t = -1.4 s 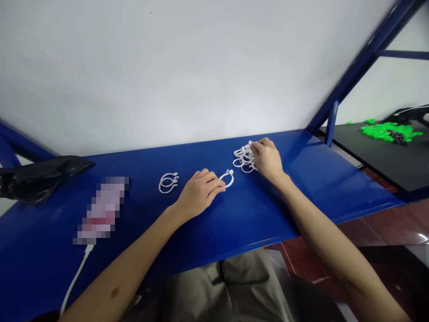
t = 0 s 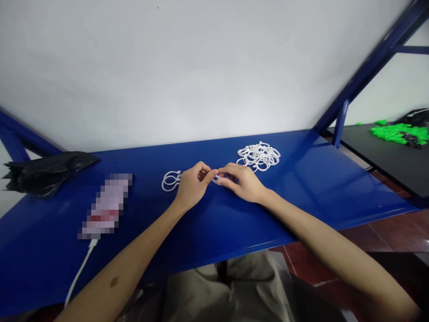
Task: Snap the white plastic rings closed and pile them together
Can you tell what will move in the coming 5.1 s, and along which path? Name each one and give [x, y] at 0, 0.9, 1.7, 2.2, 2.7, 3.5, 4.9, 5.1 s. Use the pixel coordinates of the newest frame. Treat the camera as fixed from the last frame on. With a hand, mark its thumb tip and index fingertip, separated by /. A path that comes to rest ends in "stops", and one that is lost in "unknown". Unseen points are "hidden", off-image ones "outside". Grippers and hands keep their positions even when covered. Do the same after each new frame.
white plastic ring: [217, 178] [223, 189] [274, 147] hidden hidden hidden hidden hidden
white plastic ring: [172, 179] [172, 179] [189, 178] [200, 178] [215, 179] [221, 187] [270, 148] hidden
white plastic ring: [170, 184] [170, 184] [170, 184] [170, 184] [170, 184] [170, 184] [187, 180] [195, 179]
left hand: [217, 170]/[210, 176] [223, 177]/[215, 181] [206, 179]/[211, 177] [195, 176]/[209, 170] [211, 173]/[208, 177] [215, 181]/[212, 176] [187, 175]/[199, 173] [194, 172]/[197, 174]
right hand: [217, 179]/[214, 175] [224, 185]/[213, 185] [270, 141]/[267, 145] [258, 141]/[255, 141] [217, 184]/[220, 182] [223, 182]/[216, 183] [265, 144]/[263, 147] [267, 141]/[264, 142]

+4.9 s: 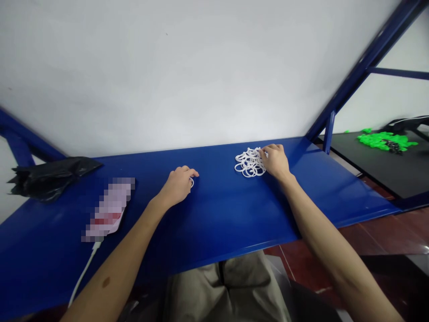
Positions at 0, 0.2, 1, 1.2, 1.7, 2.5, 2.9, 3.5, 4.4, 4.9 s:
white plastic ring: [189, 182] [196, 182] [223, 178] [223, 185] [223, 184] hidden hidden hidden hidden hidden
left hand: [188, 179]/[198, 177] [194, 176]/[197, 178] [219, 177]/[212, 187] [219, 175]/[213, 187] [217, 179]/[214, 183] [215, 185]/[212, 177] stops
right hand: [261, 150]/[259, 153] [262, 147]/[260, 148] [222, 176]/[222, 181] [219, 183]/[218, 186] [223, 180]/[222, 184] [259, 151]/[259, 150] [244, 159]/[250, 149] [244, 160]/[252, 153] [238, 166]/[245, 156] [239, 165]/[247, 153]

